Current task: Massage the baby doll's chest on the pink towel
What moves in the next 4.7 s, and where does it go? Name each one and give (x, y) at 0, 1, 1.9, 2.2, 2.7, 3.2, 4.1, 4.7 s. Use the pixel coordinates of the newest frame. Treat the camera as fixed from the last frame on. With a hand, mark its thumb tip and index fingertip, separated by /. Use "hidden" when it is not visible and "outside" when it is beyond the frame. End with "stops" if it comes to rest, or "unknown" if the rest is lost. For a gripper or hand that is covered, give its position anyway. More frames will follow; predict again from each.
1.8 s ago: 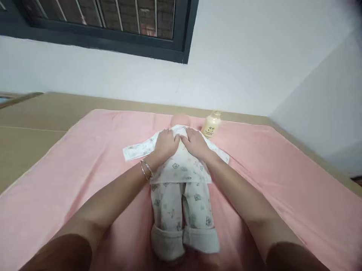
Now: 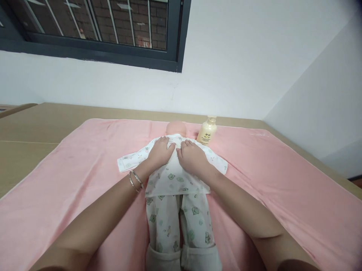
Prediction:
right hand: (178, 149)/(182, 145) (176, 149)/(177, 139) (177, 144)/(181, 136) (176, 146)/(180, 136) (179, 143)/(182, 136) (179, 141)/(181, 139) (180, 142)/(180, 143) (181, 141)/(179, 136)

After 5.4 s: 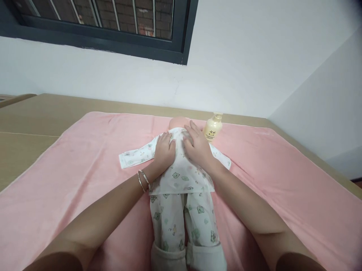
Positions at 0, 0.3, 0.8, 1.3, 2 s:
left hand: (172, 140)/(174, 134) (171, 141)/(172, 135) (172, 142)/(173, 135) (172, 138)/(174, 134) (201, 98)/(211, 104)
right hand: (184, 138)/(183, 127) (186, 137)/(183, 129) (181, 140)/(180, 129) (187, 151)/(179, 139) (214, 116)/(218, 106)

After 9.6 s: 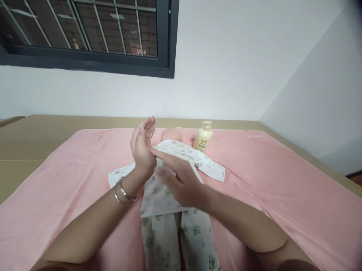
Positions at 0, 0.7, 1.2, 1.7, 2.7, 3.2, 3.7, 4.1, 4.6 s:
baby doll in white patterned pajamas: (170, 197) (177, 195) (176, 195) (176, 194) stops
left hand: (144, 128)/(153, 121) (162, 153)/(166, 145) (163, 152)/(169, 147) (163, 153)/(168, 147) (167, 150)/(168, 144) (169, 151)/(170, 148) (170, 154)/(172, 152) (171, 155)/(171, 154) (172, 156)/(169, 151)
right hand: (156, 167)/(145, 147) (170, 152)/(171, 142) (169, 154)/(172, 142) (172, 151)/(175, 141) (175, 158)/(179, 153) (175, 158)/(181, 151) (175, 158)/(176, 153) (176, 150)/(178, 149) (175, 151)/(176, 147)

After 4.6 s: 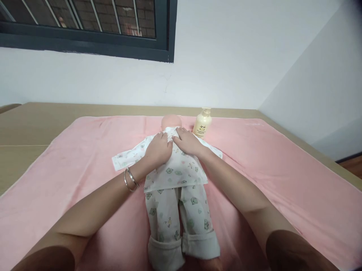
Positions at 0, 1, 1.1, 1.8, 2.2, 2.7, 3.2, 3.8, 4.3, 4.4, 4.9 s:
right hand: (173, 136)/(174, 133) (176, 142)/(176, 140) (175, 139)/(176, 139) (173, 136)/(176, 132) (172, 137)/(174, 135) (172, 141)/(172, 133) (171, 138)/(170, 133) (172, 138)/(171, 135) (173, 136)/(171, 133) stops

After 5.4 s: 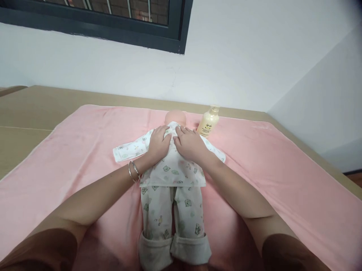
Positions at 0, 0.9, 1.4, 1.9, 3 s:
left hand: (169, 135)/(172, 129) (162, 132)/(165, 126) (166, 134)/(168, 128) (172, 118)/(172, 114) (195, 88)/(204, 97)
right hand: (176, 137)/(175, 130) (178, 132)/(173, 117) (171, 139)/(170, 129) (211, 112)/(209, 97) (201, 110)/(209, 103)

